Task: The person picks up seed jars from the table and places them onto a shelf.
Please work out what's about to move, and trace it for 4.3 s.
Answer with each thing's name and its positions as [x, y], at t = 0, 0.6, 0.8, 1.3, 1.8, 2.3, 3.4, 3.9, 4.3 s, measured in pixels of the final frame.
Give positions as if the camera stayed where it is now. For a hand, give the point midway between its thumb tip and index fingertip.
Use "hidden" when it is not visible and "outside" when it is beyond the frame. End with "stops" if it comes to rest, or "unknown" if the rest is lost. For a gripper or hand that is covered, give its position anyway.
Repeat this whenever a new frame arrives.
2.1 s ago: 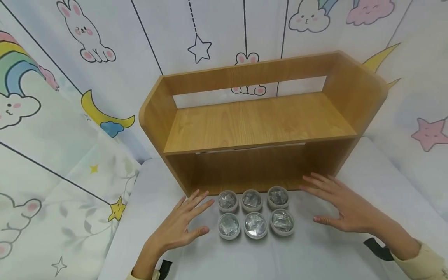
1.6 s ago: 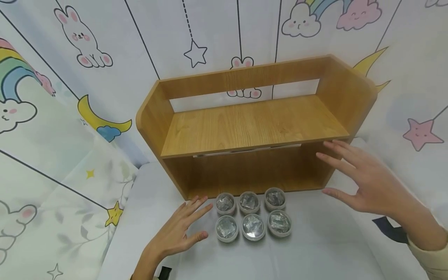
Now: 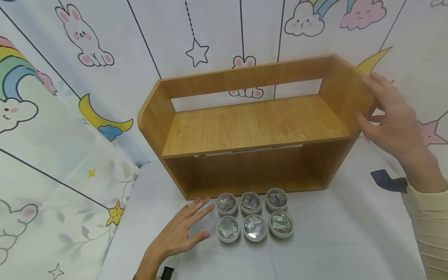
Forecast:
seed jar with red and black label: [227, 205] [227, 205] [227, 205] [227, 205] [227, 204] [222, 203] [221, 204] [219, 201] [213, 193]
left hand: [213, 221] [216, 211] [219, 208] [226, 210] [227, 211] [222, 210] [220, 214] [217, 214] [212, 206]

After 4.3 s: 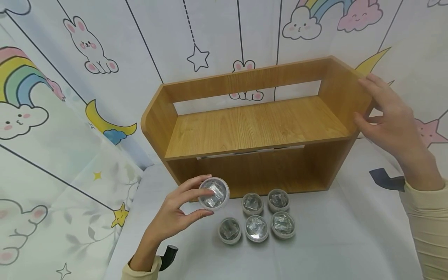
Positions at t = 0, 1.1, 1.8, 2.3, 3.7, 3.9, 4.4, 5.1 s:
seed jar with red and black label: [214, 194] [199, 148] [192, 125] [190, 121] [193, 130] stops
left hand: [213, 206] [196, 159] [189, 132] [189, 124] [195, 129] [195, 129] [192, 130] [194, 145]

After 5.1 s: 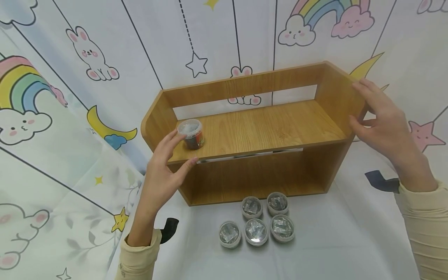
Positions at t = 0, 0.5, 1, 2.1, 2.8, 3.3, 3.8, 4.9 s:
left hand: [193, 149] [193, 164] [194, 174] [207, 193] [226, 201] [238, 206] [246, 208] [252, 214]

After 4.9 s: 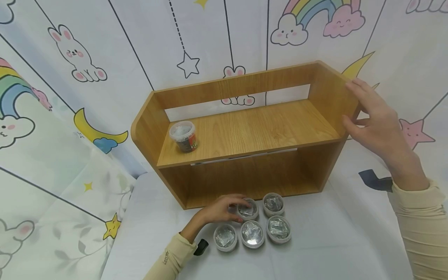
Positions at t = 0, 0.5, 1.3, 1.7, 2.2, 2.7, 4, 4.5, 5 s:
seed jar with yellow label: [248, 210] [248, 210] [243, 208] [242, 205] [243, 204] [241, 204] [241, 194] [237, 178] [239, 166]
left hand: [248, 216] [248, 216] [243, 214] [243, 212] [244, 212] [241, 212] [239, 203] [236, 187] [237, 176]

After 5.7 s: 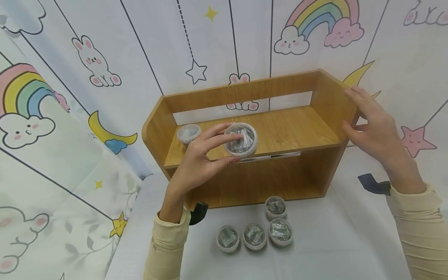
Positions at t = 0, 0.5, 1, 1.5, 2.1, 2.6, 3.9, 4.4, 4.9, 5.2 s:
seed jar with yellow label: [241, 141] [243, 128] [241, 124] [240, 127] [242, 131] stops
left hand: [240, 151] [244, 136] [244, 127] [244, 128] [245, 131] [246, 131] [241, 131] [248, 148] [247, 164] [247, 174]

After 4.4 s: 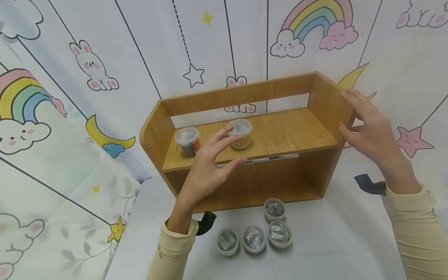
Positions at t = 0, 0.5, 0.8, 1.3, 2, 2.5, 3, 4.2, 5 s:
left hand: [245, 150] [245, 166] [245, 176] [244, 193] [240, 202] [250, 209] [262, 210] [271, 213] [274, 218]

